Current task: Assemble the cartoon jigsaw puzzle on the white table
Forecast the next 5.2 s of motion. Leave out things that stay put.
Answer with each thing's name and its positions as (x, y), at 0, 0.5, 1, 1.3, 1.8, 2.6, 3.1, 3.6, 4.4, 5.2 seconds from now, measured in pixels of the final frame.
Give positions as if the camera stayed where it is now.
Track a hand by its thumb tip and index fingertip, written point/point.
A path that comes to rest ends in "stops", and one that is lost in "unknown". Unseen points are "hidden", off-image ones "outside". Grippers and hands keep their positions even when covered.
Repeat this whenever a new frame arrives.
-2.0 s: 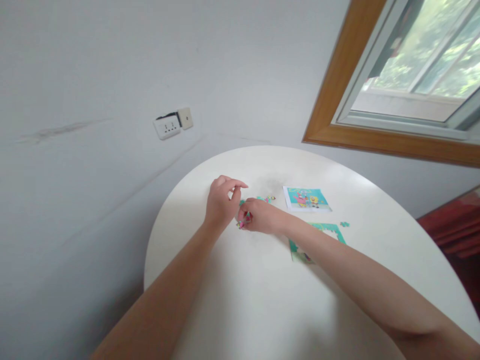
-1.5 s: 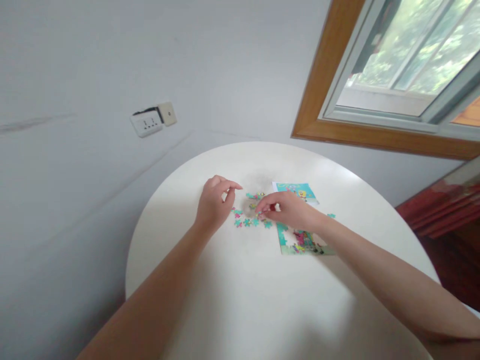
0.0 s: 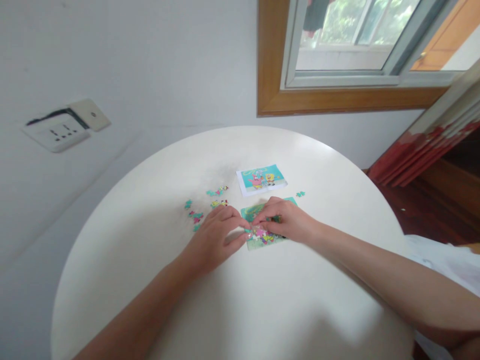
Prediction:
left hand: (245, 233)/(248, 229) (245, 226)/(247, 227) (244, 229)/(249, 232) (249, 244)/(258, 245) (250, 248)/(261, 248) (251, 249)/(261, 249) (250, 247)/(264, 246) (240, 231)/(252, 226) (189, 213)/(193, 210) (177, 209)/(187, 207)
right hand: (258, 227)/(252, 228) (254, 220)/(261, 231) (261, 221)/(263, 227) (262, 229)/(265, 229) (259, 234)/(267, 227) (266, 232)/(263, 230) (268, 232)/(262, 235) (272, 224)/(264, 229) (255, 227)/(244, 229) (198, 222)/(200, 216)

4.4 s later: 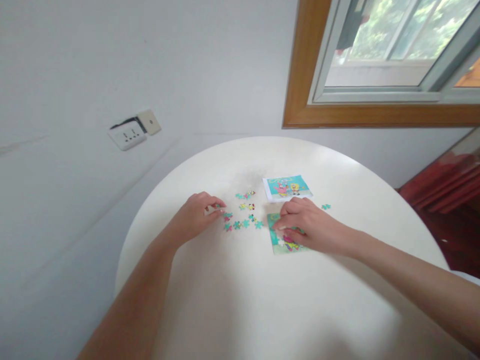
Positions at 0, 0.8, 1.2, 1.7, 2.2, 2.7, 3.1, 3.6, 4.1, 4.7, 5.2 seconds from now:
teal jigsaw piece with pink tabs: (227, 217) (227, 218) (227, 217) (226, 216) (244, 214) (290, 248) (284, 237) (286, 236) (287, 246) (293, 253) (295, 233)
teal and pink patterned jigsaw piece: (223, 214) (223, 214) (221, 215) (214, 214) (236, 215) (283, 246) (275, 237) (276, 235) (276, 245) (284, 252) (276, 236)
left hand: (222, 210)/(224, 208) (212, 205)/(219, 205) (218, 219)/(225, 214) (217, 219)/(221, 218) (236, 218)/(236, 219) (284, 250)/(280, 251) (277, 237)/(277, 243) (281, 235)/(278, 239) (279, 243)/(278, 253) (286, 252)/(282, 263) (276, 234)/(276, 237)
right hand: (283, 231)/(272, 231) (229, 219)/(230, 214) (230, 220)/(230, 216) (229, 221)/(224, 215) (245, 216)/(241, 212) (292, 247)/(286, 240) (288, 231)/(284, 232) (282, 228)/(293, 238) (283, 240)/(291, 248) (289, 246)/(299, 255) (295, 223)/(300, 236)

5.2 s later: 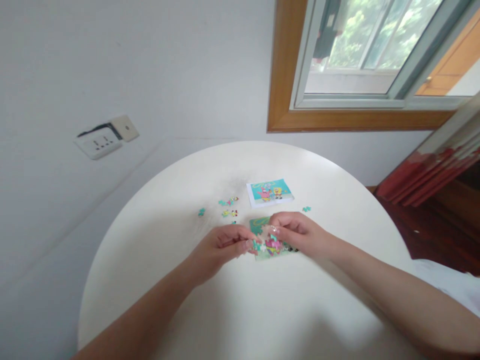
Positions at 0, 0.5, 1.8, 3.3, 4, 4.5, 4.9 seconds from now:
teal jigsaw piece with pink tabs: (272, 242) (264, 233) (268, 227) (268, 230) (267, 231) stops
left hand: (254, 244)/(255, 246) (249, 246)/(248, 249) (245, 241)/(257, 244) (264, 255)/(266, 247) stops
right hand: (270, 232)/(278, 244) (263, 233)/(273, 241) (267, 224)/(274, 236) (268, 230)/(267, 231) (267, 231)/(268, 227) (280, 233)/(270, 240) (280, 231)/(270, 237)

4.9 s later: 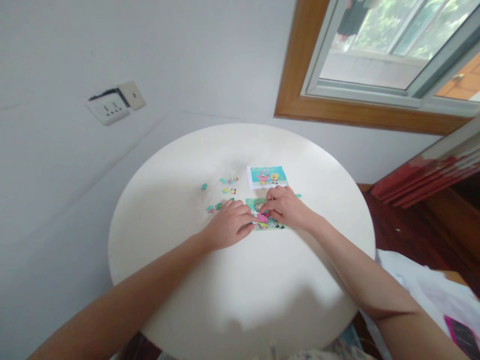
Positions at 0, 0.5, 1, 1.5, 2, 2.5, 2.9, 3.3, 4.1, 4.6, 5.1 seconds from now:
teal and pink patterned jigsaw piece: hidden hidden (254, 215) (249, 209) (252, 214) (265, 209) (268, 206) (267, 208) (256, 217) (261, 207) (270, 197)
left hand: (254, 226)/(257, 223) (254, 224)/(259, 223) (252, 217)/(262, 220) (247, 208)/(246, 203) (249, 210)/(250, 211) (252, 212)/(250, 219) (252, 216)/(249, 220) (252, 217)/(251, 221) (252, 212)/(252, 217) (253, 215)/(255, 217) (249, 215)/(257, 213)
right hand: (270, 210)/(261, 214) (270, 210)/(261, 212) (255, 206)/(261, 218) (254, 212)/(260, 220) (253, 220)/(256, 222) (265, 210)/(262, 214) (271, 203)/(267, 207) (268, 207)/(264, 213) (260, 221)/(258, 223) (260, 207)/(262, 213) (274, 193)/(271, 196)

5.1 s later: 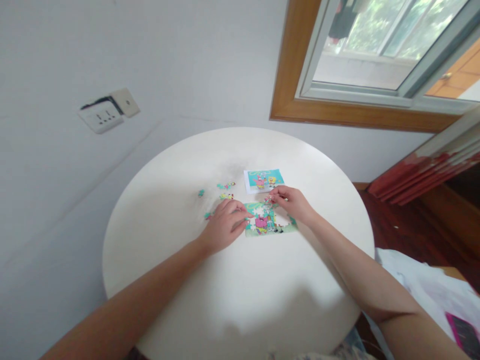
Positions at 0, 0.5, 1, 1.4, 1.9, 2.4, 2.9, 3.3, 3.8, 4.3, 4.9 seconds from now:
teal and pink patterned jigsaw piece: (268, 201) (260, 209) (262, 211) (266, 212) (266, 212) (264, 213) (264, 213) (264, 213) (264, 213) hidden hidden
left hand: (247, 221)/(255, 218) (253, 237)/(266, 227) (254, 236)/(266, 228) (253, 237)/(266, 228) (254, 236)/(265, 228) (253, 236)/(264, 228) (253, 236)/(264, 229) (223, 210)/(227, 207) (206, 218)/(204, 216) (206, 220)/(207, 216) (208, 223)/(206, 216)
right hand: (272, 197)/(269, 200) (262, 205)/(258, 207) (260, 206)/(258, 207) (266, 198)/(262, 200) (265, 205)/(265, 208) (263, 209)/(264, 213) (263, 209)/(265, 213) (264, 204)/(263, 207) (263, 205)/(263, 210) (256, 210)/(252, 209) (215, 222)/(212, 220)

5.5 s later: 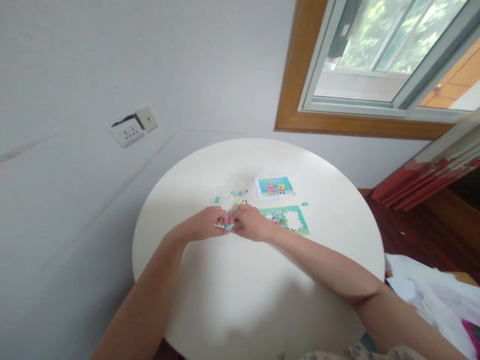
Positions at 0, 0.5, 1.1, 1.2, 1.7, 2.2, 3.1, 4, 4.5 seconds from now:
teal jigsaw piece with pink corner: (229, 228) (253, 216) (277, 221) (277, 221) (278, 219) (278, 218) hidden hidden hidden
left hand: (227, 230)/(224, 228) (247, 217)/(246, 222) (263, 218)/(262, 221) (263, 218)/(262, 221) (263, 219)/(262, 222) (265, 212)/(263, 215) (252, 199)/(247, 203) (225, 192)/(226, 193) (235, 203)/(233, 193)
right hand: (234, 230)/(229, 225) (255, 209)/(257, 218) (281, 225)/(277, 226) (281, 226)/(276, 228) (281, 226)/(275, 227) (281, 226)/(275, 227) (281, 222)/(272, 212) (276, 214)/(268, 206) (245, 195)/(238, 189)

